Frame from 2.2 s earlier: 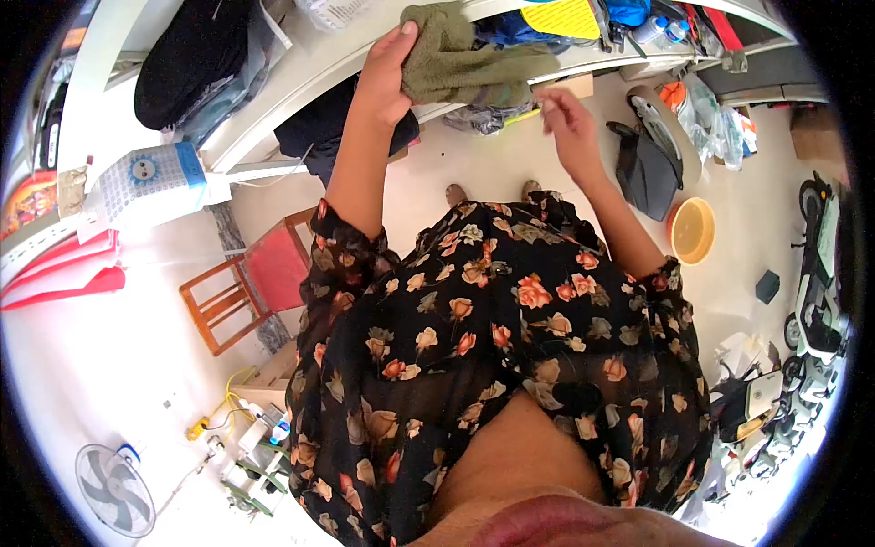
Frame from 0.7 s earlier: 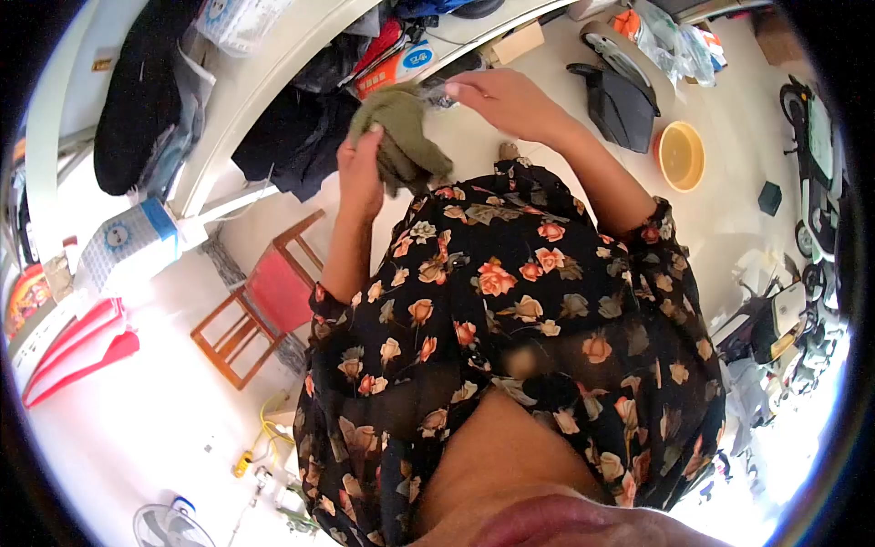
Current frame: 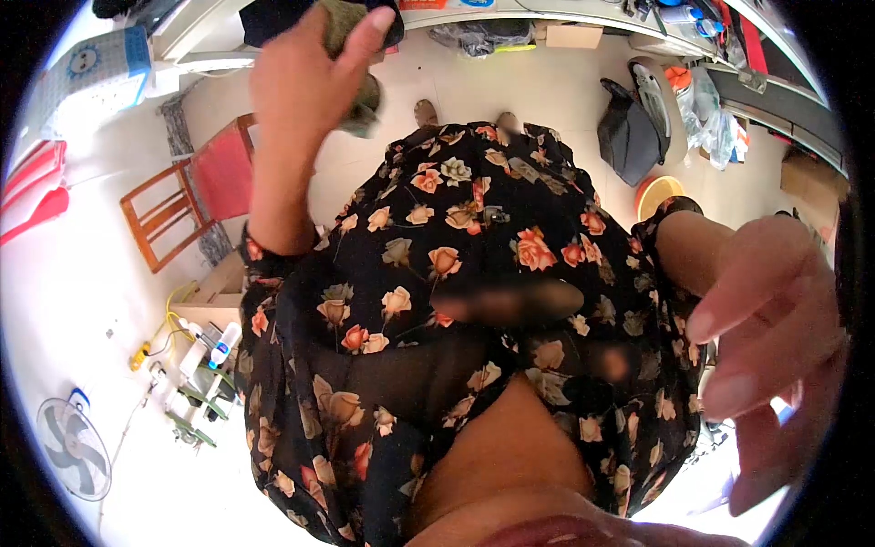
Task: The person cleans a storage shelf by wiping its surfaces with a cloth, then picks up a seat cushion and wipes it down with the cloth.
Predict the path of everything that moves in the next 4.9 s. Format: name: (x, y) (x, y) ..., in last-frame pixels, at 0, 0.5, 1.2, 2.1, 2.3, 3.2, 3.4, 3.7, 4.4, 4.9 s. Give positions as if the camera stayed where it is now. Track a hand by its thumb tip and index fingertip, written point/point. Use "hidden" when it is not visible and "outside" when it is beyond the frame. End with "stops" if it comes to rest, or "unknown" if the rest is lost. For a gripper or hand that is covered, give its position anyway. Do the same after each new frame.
olive green cloth: (350, 68) (249, 215) (129, 97) (103, 134) (98, 133) (77, 218) (135, 111) (321, 44) (195, 32) outside
left hand: (377, 19)/(331, 27) (77, 194)/(70, 153) (62, 314)/(45, 274) (64, 311)/(56, 286) (66, 313)/(58, 291) (35, 339)/(31, 310) (85, 108)/(107, 85) (257, 30)/(269, 2) outside/(190, 13) outside

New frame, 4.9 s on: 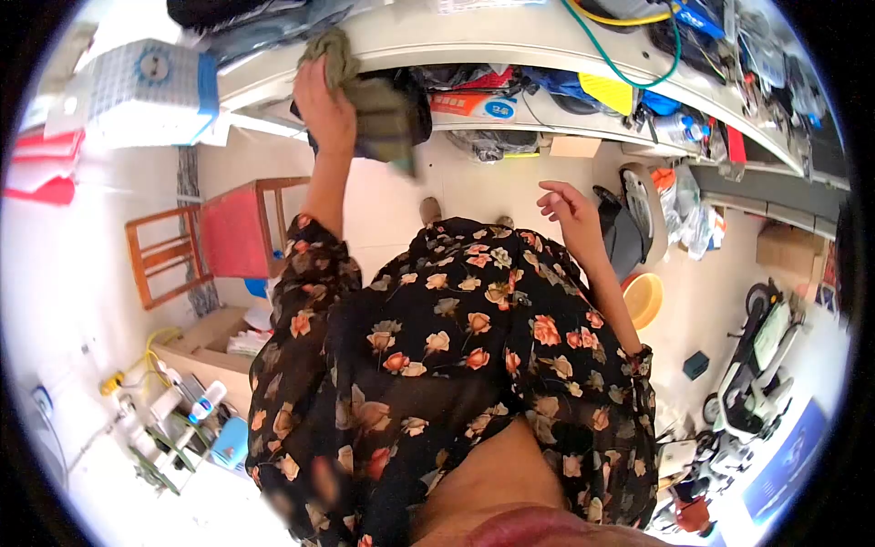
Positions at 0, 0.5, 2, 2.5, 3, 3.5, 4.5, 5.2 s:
olive green cloth: (362, 96) (497, 52) (631, 72) (545, 92) (540, 88) (556, 52) (611, 214) (699, 208)
left hand: (346, 87)/(335, 57) (489, 72)/(504, 54) outside outside outside outside (590, 73)/(607, 56) (643, 104)/(658, 85)
right hand: (551, 199)/(539, 189) (571, 211)/(560, 201) (624, 74)/(645, 59) (556, 73)/(560, 49) (540, 57)/(541, 44) (551, 56)/(556, 44) (618, 222)/(624, 200) (707, 211)/(709, 198)

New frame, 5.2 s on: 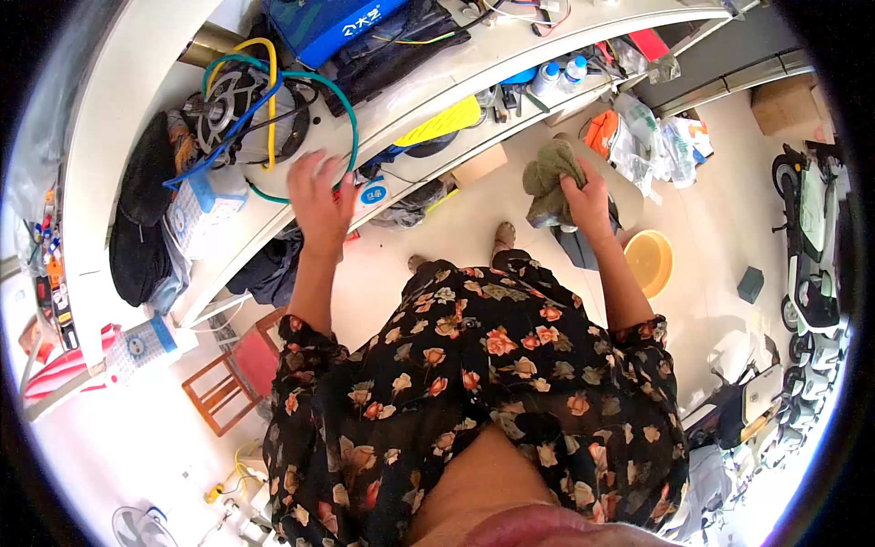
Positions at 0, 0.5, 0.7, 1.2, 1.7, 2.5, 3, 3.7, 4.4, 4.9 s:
olive green cloth: (551, 181) (521, 168) (531, 138) (427, 101) (429, 98) (482, 111) (526, 107) (488, 74) (521, 96) (499, 105)
green cable: (353, 144) (322, 86) stops
left hand: (351, 175)/(343, 152) (394, 80)/(418, 62) (391, 73)/(419, 55) (388, 69)/(412, 54) (389, 72)/(412, 56) (393, 71)/(414, 57) (394, 77)/(416, 60) stops
right hand: (564, 177)/(564, 156) (540, 156)/(541, 136) (545, 119)/(554, 91) (431, 116)/(422, 97) (443, 114)/(437, 95) (491, 111)/(483, 81) (548, 91)/(557, 68) (494, 84)/(499, 69) (519, 79)/(526, 63) (501, 91)/(502, 65)

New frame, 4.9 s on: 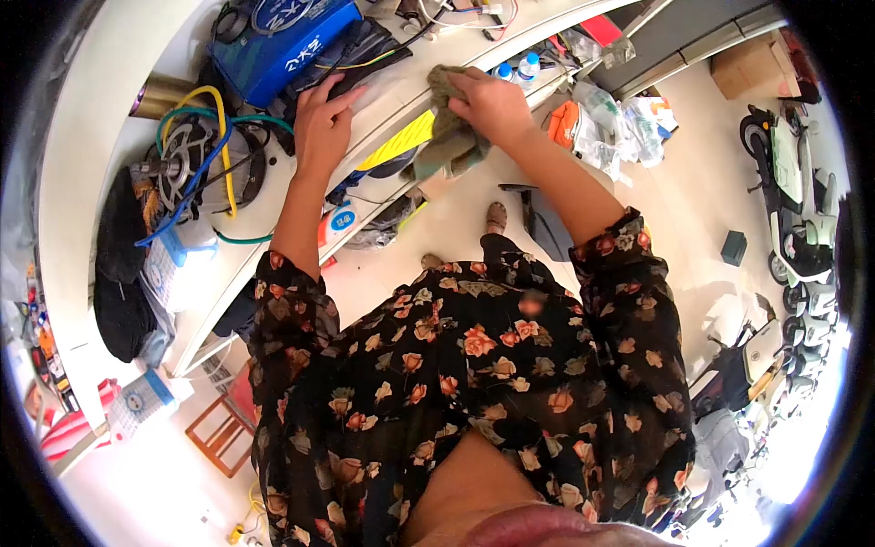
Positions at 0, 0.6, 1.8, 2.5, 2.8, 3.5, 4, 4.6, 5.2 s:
olive green cloth: (451, 116) (488, 105) (626, 17) (563, 52) (497, 86) (425, 165) (477, 160) (427, 158) (516, 116)
right hand: (452, 102)/(450, 75) (489, 101)/(486, 69) (626, 11)/outside (558, 41)/(551, 17) (491, 78)/(480, 49) (444, 115)/(418, 116) (514, 95)/(459, 96) (455, 109)/(424, 108) (545, 101)/(533, 100)

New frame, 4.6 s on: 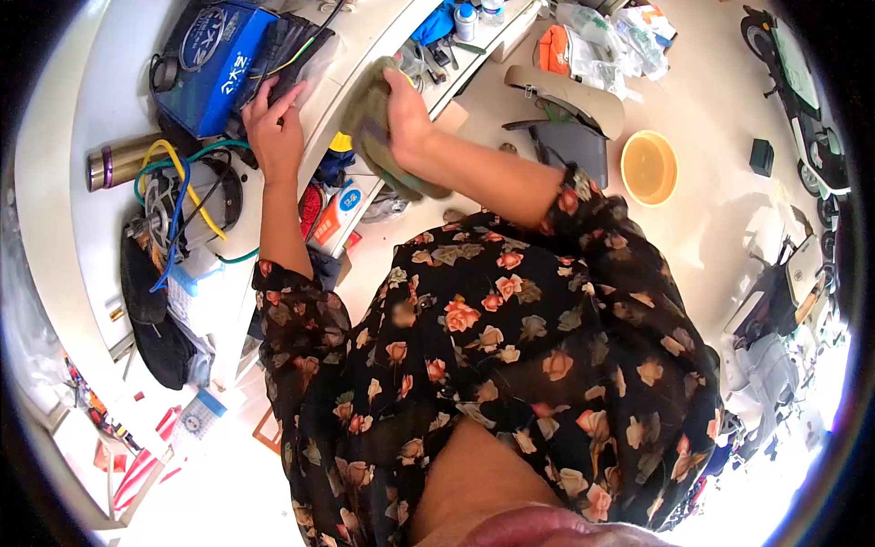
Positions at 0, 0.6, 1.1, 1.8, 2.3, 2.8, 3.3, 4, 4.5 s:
olive green cloth: (379, 130) (469, 54) (592, 183) (559, 291) (558, 270) (586, 268) (548, 294) (596, 228) (602, 219)
left hand: (287, 106)/(303, 82) (286, 109)/(299, 86) (284, 111)/(299, 89) (276, 90)/(289, 71) (426, 128)/(449, 109) (501, 147)/(527, 140) (482, 112)/(502, 106) (468, 82)/(479, 81) (472, 74)/(477, 73)
right hand: (391, 71)/(361, 79) (497, 29)/(484, 32) (599, 172)/(597, 173) (569, 291)/(567, 295) (562, 278)/(561, 282) (586, 285)/(583, 288) (559, 307)/(561, 310) (609, 254)/(604, 255) (615, 245)/(613, 249)

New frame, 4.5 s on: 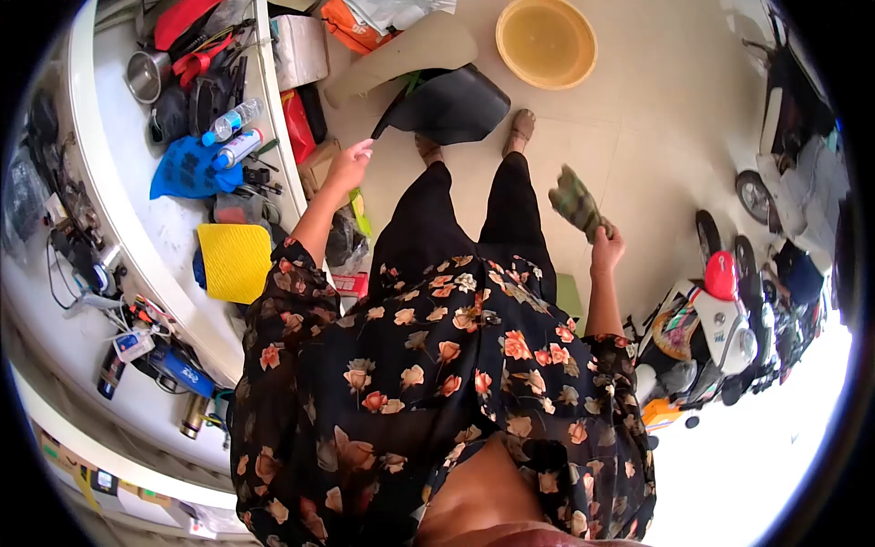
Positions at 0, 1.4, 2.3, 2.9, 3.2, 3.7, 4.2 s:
olive green cloth: (577, 202) (544, 242) (498, 83) (434, 69) (465, 89) (457, 127) (455, 129)
beige scooter seat with black storage tub: (417, 79) (426, 88) (414, 115) (429, 155) (431, 164) (419, 166) (417, 167)
left hand: (368, 155)/(370, 142) (377, 67)/(371, 67) (410, 138)/(396, 119) (424, 201)/(416, 177) (415, 213)/(415, 193) (395, 213)/(397, 197) (376, 122)/(377, 120)
right hand: (599, 229)/(599, 227) (557, 272)/(560, 282) (510, 68)/(502, 46) (443, 90)/(458, 72) (476, 129)/(479, 104) (448, 177)/(457, 148) (443, 186)/(450, 154)

